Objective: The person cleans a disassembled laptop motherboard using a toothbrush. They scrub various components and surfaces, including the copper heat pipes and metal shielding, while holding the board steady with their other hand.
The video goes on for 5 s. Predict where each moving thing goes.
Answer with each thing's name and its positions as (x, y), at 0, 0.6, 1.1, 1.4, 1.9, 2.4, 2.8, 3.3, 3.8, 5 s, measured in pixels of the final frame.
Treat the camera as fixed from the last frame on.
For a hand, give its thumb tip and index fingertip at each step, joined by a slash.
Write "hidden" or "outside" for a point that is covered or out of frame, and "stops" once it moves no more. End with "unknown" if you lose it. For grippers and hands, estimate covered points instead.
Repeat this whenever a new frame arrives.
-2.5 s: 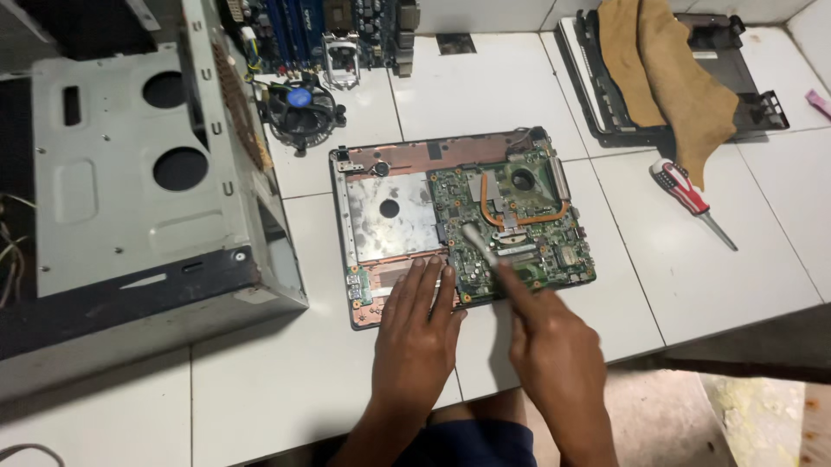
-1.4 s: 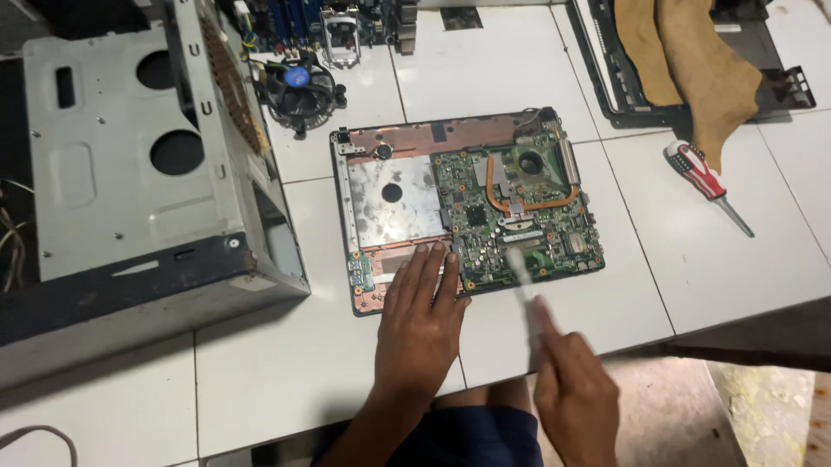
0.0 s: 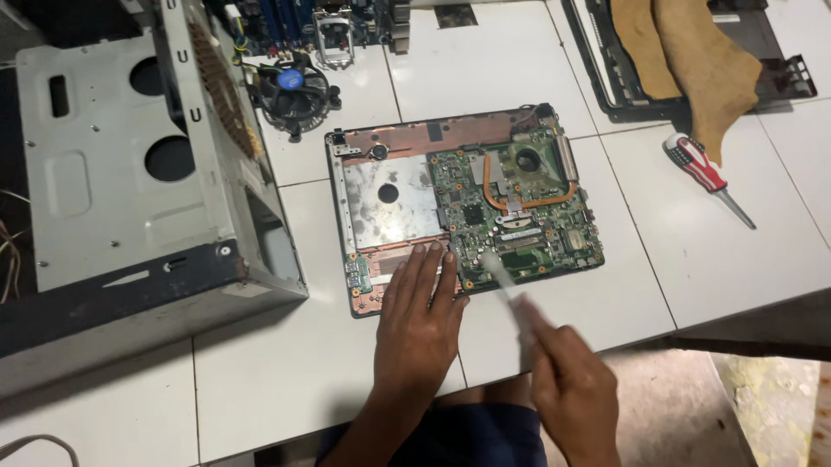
white and purple toothbrush: (515, 301) (542, 284) (576, 270) (558, 248) (555, 246) (557, 225) (604, 211) (606, 256) (634, 281) (633, 214)
right hand: (538, 344)/(527, 301) (563, 336)/(551, 291) (583, 308)/(593, 257) (573, 297)/(562, 249) (603, 285)/(562, 242) (561, 230)/(561, 222) (612, 209)/(615, 205) (618, 265)/(623, 253) (647, 283)/(654, 272) (647, 217)/(646, 217)

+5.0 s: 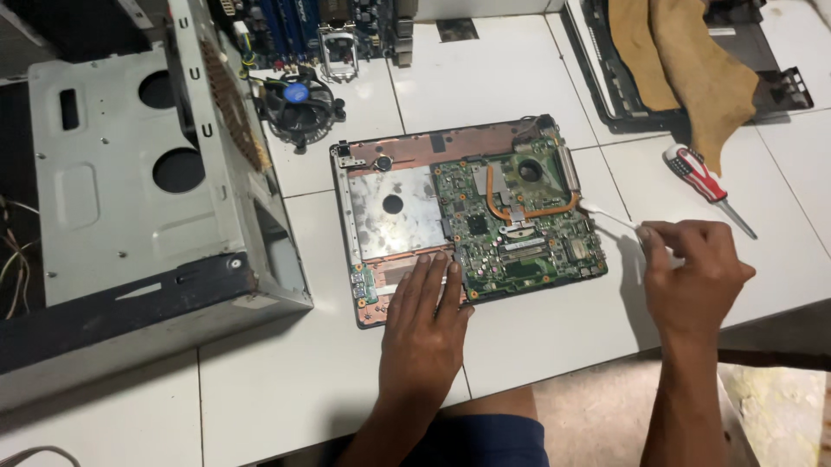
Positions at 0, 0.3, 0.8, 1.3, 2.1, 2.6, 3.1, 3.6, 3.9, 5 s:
white and purple toothbrush: (636, 228) (634, 236) (610, 260) (545, 281) (530, 293) (531, 294) (523, 292) (538, 281) (519, 290) (521, 296)
right hand: (650, 231)/(650, 231) (648, 240)/(646, 237) (621, 267)/(626, 260) (561, 294)/(557, 277) (549, 307)/(538, 294) (549, 308)/(538, 294) (537, 303)/(529, 290) (551, 298)/(543, 280) (536, 302)/(525, 286) (550, 316)/(529, 299)

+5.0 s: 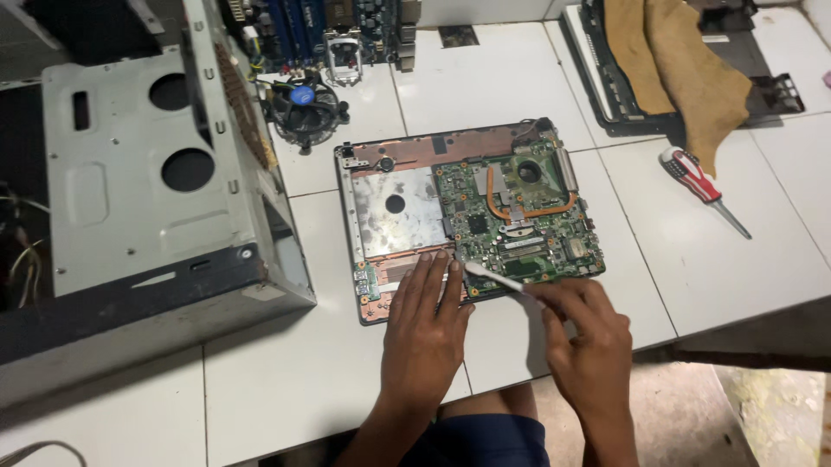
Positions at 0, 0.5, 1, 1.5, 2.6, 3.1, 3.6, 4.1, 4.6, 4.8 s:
white and purple toothbrush: (521, 288) (520, 280) (537, 286) (551, 312) (514, 289) (495, 291) (488, 303) (488, 311) (485, 291) (484, 301)
right hand: (549, 307)/(528, 290) (549, 301)/(528, 281) (569, 319)/(549, 288) (583, 336)/(566, 306) (532, 330)/(520, 292) (503, 335)/(495, 295) (491, 348)/(489, 307) (496, 354)/(490, 318) (488, 337)/(484, 291) (487, 344)/(485, 305)

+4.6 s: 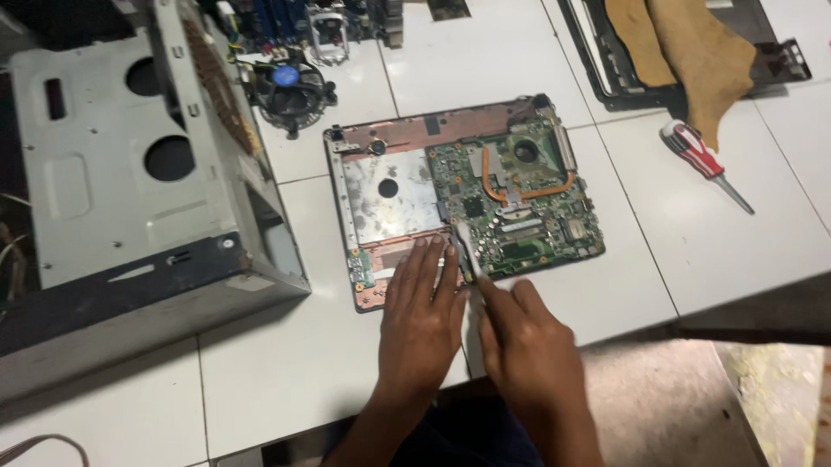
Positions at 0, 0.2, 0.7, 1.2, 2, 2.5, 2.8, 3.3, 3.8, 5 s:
white and purple toothbrush: (479, 275) (479, 285) (508, 302) (508, 299) (494, 270) (494, 278) (498, 278) (502, 294) (507, 284) (555, 245)
right hand: (484, 321)/(478, 275) (483, 329)/(480, 289) (521, 329)/(513, 303) (517, 338)/(512, 301) (497, 299)/(495, 270) (500, 311)/(497, 282) (505, 313)/(503, 280) (508, 332)/(507, 292) (512, 333)/(509, 286) (570, 286)/(560, 247)

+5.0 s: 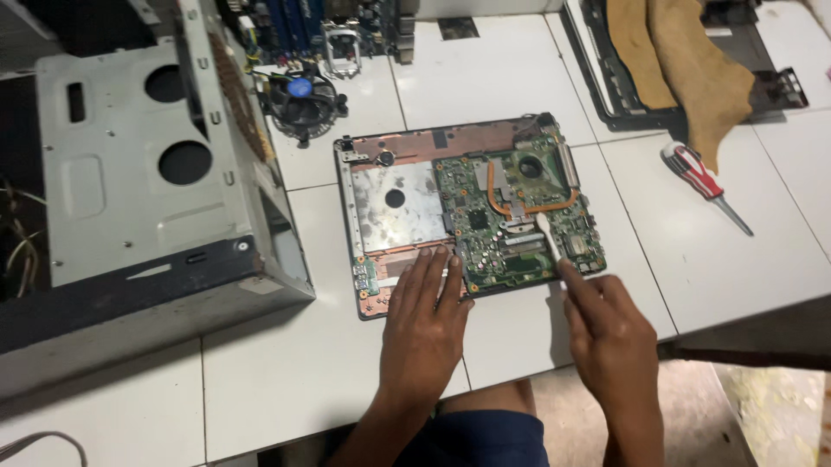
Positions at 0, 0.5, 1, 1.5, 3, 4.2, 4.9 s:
white and purple toothbrush: (558, 261) (580, 241) (579, 273) (578, 279) (600, 256) (592, 237) (575, 287)
right hand: (571, 301)/(563, 263) (613, 267)/(586, 236) (602, 312)/(585, 273) (594, 321)/(584, 281) (617, 296)/(604, 260) (598, 263)/(595, 236) (584, 324)/(581, 289)

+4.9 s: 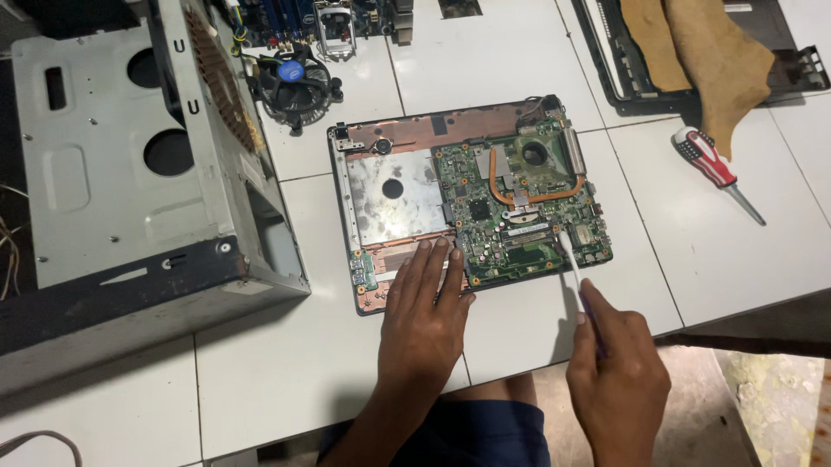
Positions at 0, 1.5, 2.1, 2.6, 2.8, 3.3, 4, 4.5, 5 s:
white and purple toothbrush: (580, 283) (524, 294) (520, 291) (521, 273) (550, 274) (503, 282) (502, 240) (515, 255) (501, 223)
left hand: (472, 293)/(461, 255) (466, 290)/(452, 261) (470, 291)/(464, 253) (471, 290)/(459, 250) (468, 291)/(459, 258) (468, 290)/(459, 252) (487, 277)/(477, 237) (473, 292)/(466, 253) (473, 297)/(465, 256)
right hand: (589, 321)/(587, 285) (529, 320)/(530, 287) (523, 337)/(525, 295) (527, 306)/(530, 273) (549, 309)/(556, 278) (510, 323)/(508, 283) (509, 281)/(506, 240) (512, 297)/(521, 253) (508, 260)/(502, 225)

